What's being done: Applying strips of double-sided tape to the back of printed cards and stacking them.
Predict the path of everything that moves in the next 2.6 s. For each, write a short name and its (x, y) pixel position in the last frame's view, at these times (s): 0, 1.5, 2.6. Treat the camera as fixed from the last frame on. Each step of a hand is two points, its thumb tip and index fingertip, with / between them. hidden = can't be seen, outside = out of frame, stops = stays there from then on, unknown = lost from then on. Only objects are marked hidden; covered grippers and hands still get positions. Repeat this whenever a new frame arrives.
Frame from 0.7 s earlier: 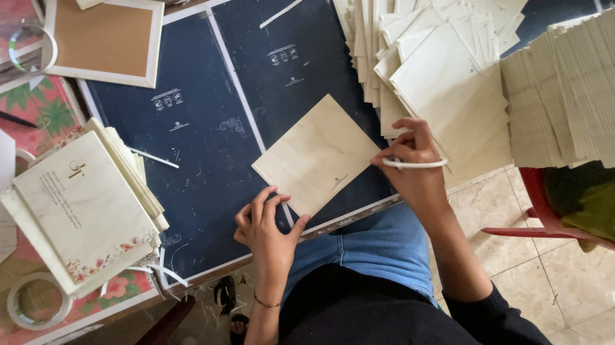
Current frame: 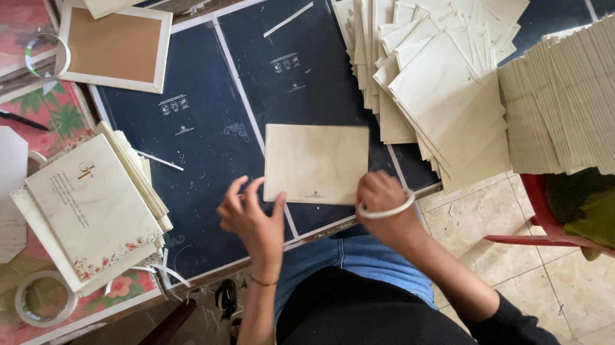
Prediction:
cream marbled card: (316, 164) (300, 159) (311, 156)
thin white double-sided tape roll: (386, 205) (390, 175) (337, 234)
left hand: (285, 195)/(263, 182) (318, 218)/(295, 201) (296, 211)/(286, 206)
right hand: (361, 202)/(362, 201) (352, 174)/(358, 169) (295, 236)/(293, 209)

